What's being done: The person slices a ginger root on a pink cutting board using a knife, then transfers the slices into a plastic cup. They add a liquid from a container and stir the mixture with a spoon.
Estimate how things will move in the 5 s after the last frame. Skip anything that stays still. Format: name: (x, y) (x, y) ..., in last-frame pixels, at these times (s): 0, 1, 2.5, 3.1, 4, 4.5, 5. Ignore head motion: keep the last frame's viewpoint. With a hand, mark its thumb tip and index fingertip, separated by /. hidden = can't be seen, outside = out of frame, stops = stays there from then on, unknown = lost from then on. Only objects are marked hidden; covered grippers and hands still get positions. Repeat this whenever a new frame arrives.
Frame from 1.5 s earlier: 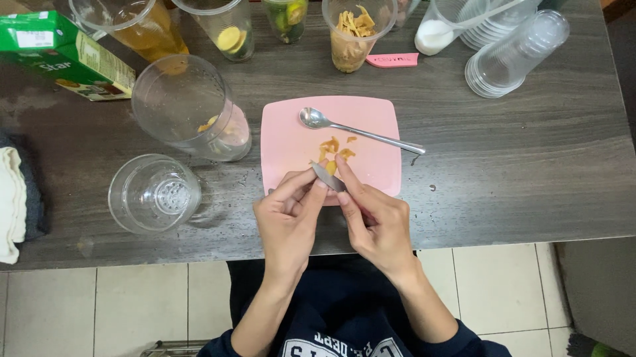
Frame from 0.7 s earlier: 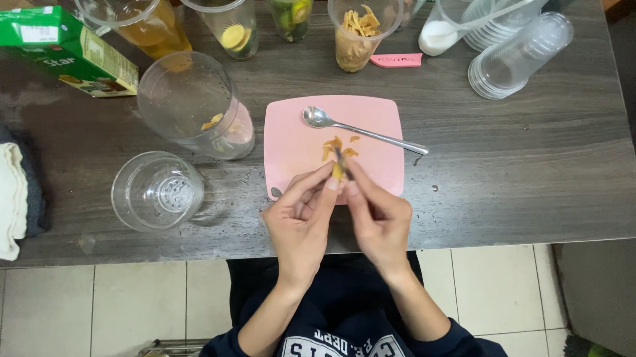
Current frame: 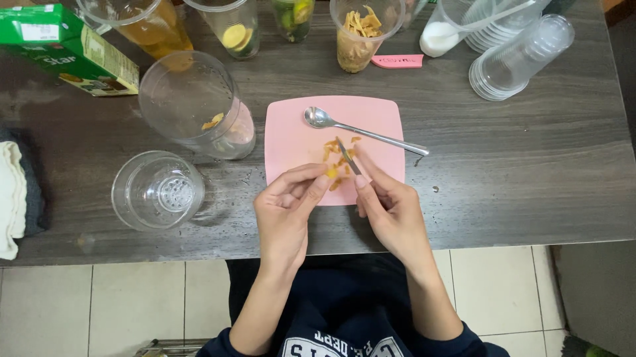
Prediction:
pink-handled paring knife: (358, 173) (347, 188) (353, 193) (344, 190) (343, 158) (333, 176) (318, 185)
small peeled ginger chunk: (332, 173) (329, 177) (295, 184) (303, 186) (305, 189) (305, 185) (310, 181)
left hand: (329, 177)/(322, 165) (333, 181)/(324, 167) (298, 186)/(298, 180) (305, 189)/(301, 182) (306, 193)/(303, 189) (305, 189)/(305, 183) (306, 188)/(310, 185)
right hand: (361, 179)/(357, 148) (351, 197)/(340, 170) (368, 216)/(348, 187) (353, 198)/(364, 202) (351, 169)/(347, 168) (349, 189)/(342, 184) (339, 201)/(322, 190)

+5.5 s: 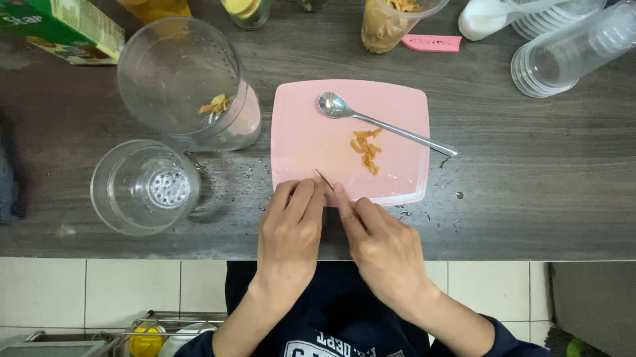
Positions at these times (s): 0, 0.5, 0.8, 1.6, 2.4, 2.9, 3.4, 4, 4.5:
pink-handled paring knife: (331, 186) (331, 179) (328, 188) (325, 185) (330, 189) (327, 190) (321, 178) (322, 179) (323, 185)
left hand: (312, 194)/(323, 183) (298, 207)/(322, 187) (304, 196)/(321, 183) (308, 193)/(320, 185) (313, 191)/(318, 193) stops
right hand: (363, 222)/(340, 184) (352, 200)/(337, 177) (353, 220)/(338, 187) (356, 219)/(334, 187) (353, 217)/(335, 192) (346, 212)/(329, 193) (347, 223)/(329, 178) (341, 204)/(325, 179) (341, 209)/(324, 189)

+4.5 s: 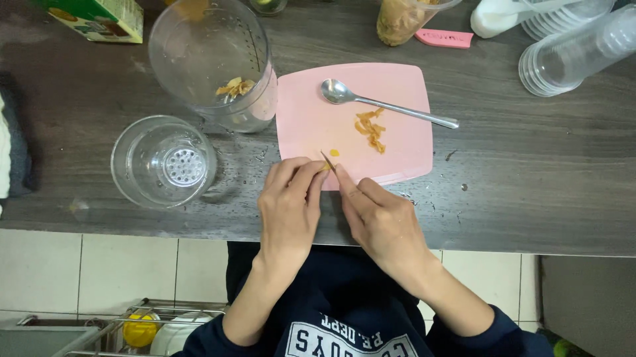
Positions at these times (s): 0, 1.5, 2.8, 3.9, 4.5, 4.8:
pink-handled paring knife: (334, 170) (378, 171) (314, 158) (335, 182) (357, 195) (350, 181)
small peeled ginger chunk: (325, 168) (312, 161) (314, 164) (316, 165) (309, 167) (308, 165)
left hand: (324, 170)/(324, 168) (309, 168)/(311, 164) (306, 168)/(311, 163) (310, 171)/(310, 164) (311, 176)/(311, 167) (311, 177)/(330, 161)
right hand: (350, 194)/(335, 173) (375, 175)/(372, 155) (347, 195)/(322, 157) (354, 213)/(338, 178) (356, 201)/(348, 178) (370, 194)/(354, 179)

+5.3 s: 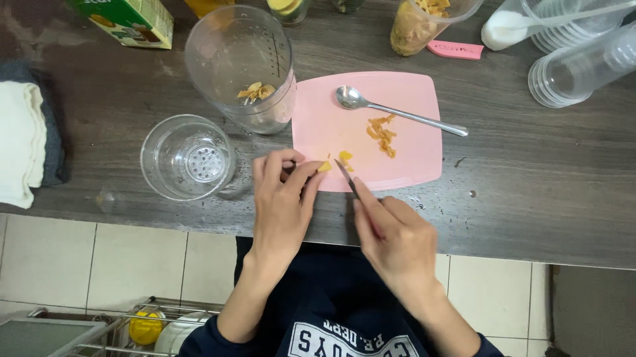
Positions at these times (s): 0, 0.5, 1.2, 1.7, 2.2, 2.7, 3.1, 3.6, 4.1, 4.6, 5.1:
pink-handled paring knife: (355, 190) (329, 176) (322, 166) (321, 173) (334, 182) (319, 179) (323, 183) (344, 183) (375, 178) (400, 195) (398, 178)
left hand: (323, 173)/(321, 163) (319, 178)/(318, 170) (318, 181)/(319, 174) (322, 181)/(320, 180) (321, 181)/(320, 181) (320, 181)/(322, 182) (321, 181)/(321, 182) (318, 176)/(315, 175) (297, 179)/(340, 174) (312, 173)/(339, 157) (344, 172)/(338, 156)
right hand: (362, 204)/(359, 180) (354, 205)/(337, 184) (359, 211)/(334, 181) (346, 197)/(339, 200) (349, 194)/(340, 182) (346, 203)/(332, 187) (351, 208)/(334, 183) (350, 186)/(346, 179) (370, 186)/(358, 183) (375, 189)/(373, 181) (379, 172)/(381, 151)

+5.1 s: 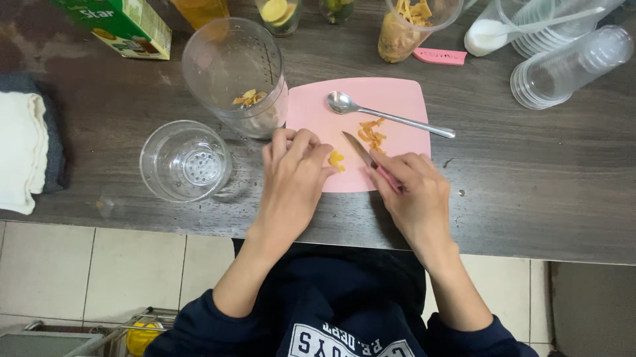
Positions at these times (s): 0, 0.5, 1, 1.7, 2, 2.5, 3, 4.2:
pink-handled paring knife: (374, 166) (349, 147) (325, 195) stops
yellow ginger slices: (336, 160) (340, 156) (313, 143) (263, 117) (235, 103) stops
left hand: (335, 172)/(329, 157) (327, 169)/(329, 166) (325, 163)/(331, 158) (207, 78)/(200, 62) (279, 187)/(282, 166) (293, 196)/(294, 190) (218, 178)/(212, 171) (217, 175)/(202, 157)
right hand: (369, 172)/(370, 151) (338, 164)/(338, 149) (340, 153)/(342, 154) (255, 71)/(263, 73) (336, 155)/(337, 145) (333, 154)/(339, 152) (267, 66)/(243, 63) (268, 50)/(232, 52)

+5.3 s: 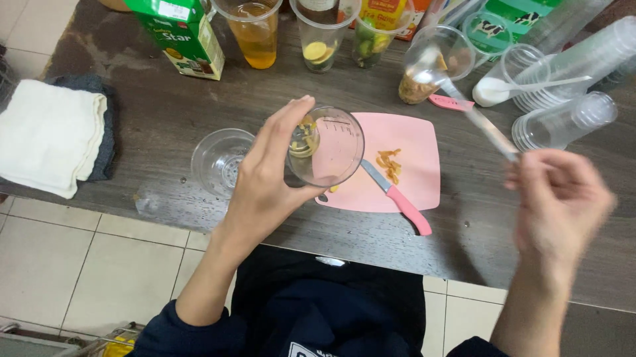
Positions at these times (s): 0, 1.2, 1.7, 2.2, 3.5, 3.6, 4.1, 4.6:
yellow ginger slices: (303, 139) (302, 194) stops
long metal spoon: (471, 111) (333, 195) (318, 188) (316, 193) (312, 192) (311, 194) (315, 195) (333, 204)
tall clear plastic measuring cup: (320, 145) (311, 198) (317, 188) (317, 188) (317, 188) (317, 188) (317, 188) (326, 187)
left hand: (339, 179)/(308, 104) (338, 237)/(276, 159) unknown
right hand: (526, 154)/(533, 159) (348, 213)/(351, 198) (336, 191)/(340, 192) (337, 195)/(337, 191) (330, 195)/(335, 194) (329, 197)/(333, 193) (327, 197)/(316, 190) (358, 220)/(347, 215)

